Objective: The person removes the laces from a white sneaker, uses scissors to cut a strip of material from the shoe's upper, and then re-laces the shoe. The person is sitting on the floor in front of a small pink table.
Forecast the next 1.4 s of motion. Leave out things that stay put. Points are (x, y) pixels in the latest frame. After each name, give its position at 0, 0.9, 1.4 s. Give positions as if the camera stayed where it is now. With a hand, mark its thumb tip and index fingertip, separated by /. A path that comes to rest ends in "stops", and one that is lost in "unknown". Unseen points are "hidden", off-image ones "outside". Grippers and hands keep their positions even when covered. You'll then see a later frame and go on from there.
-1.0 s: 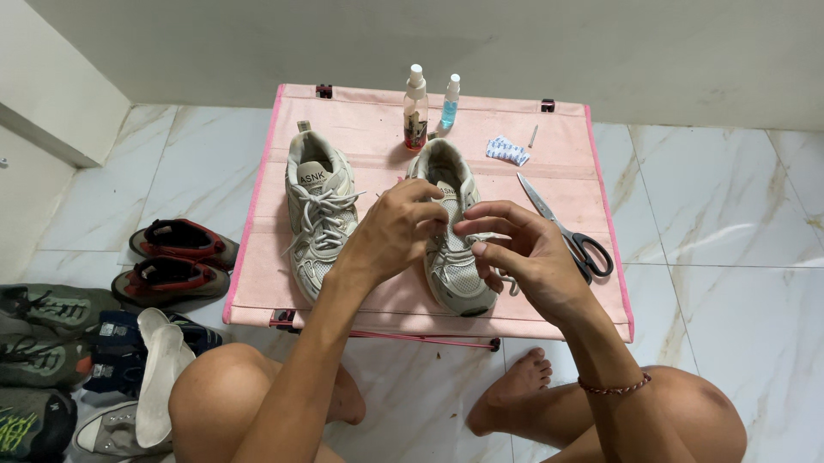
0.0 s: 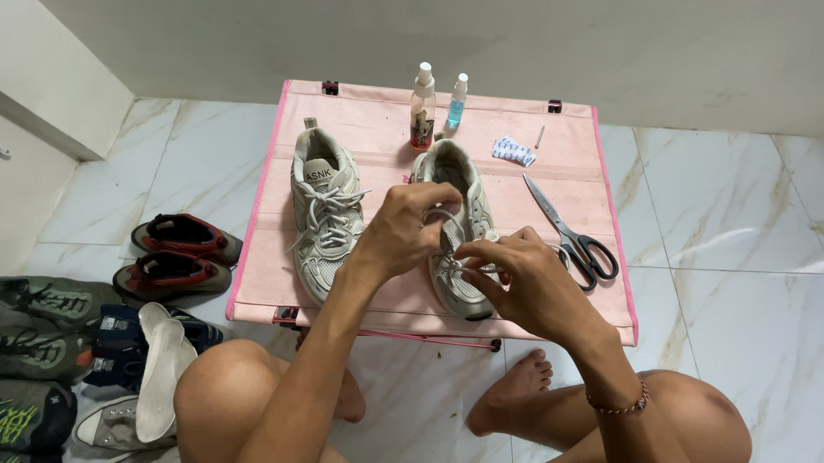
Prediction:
left hand: (453, 211)/(466, 212) (437, 264)/(458, 243) (445, 223)/(462, 219)
right hand: (470, 278)/(457, 260) (489, 254)/(480, 258) (486, 259)/(475, 256)

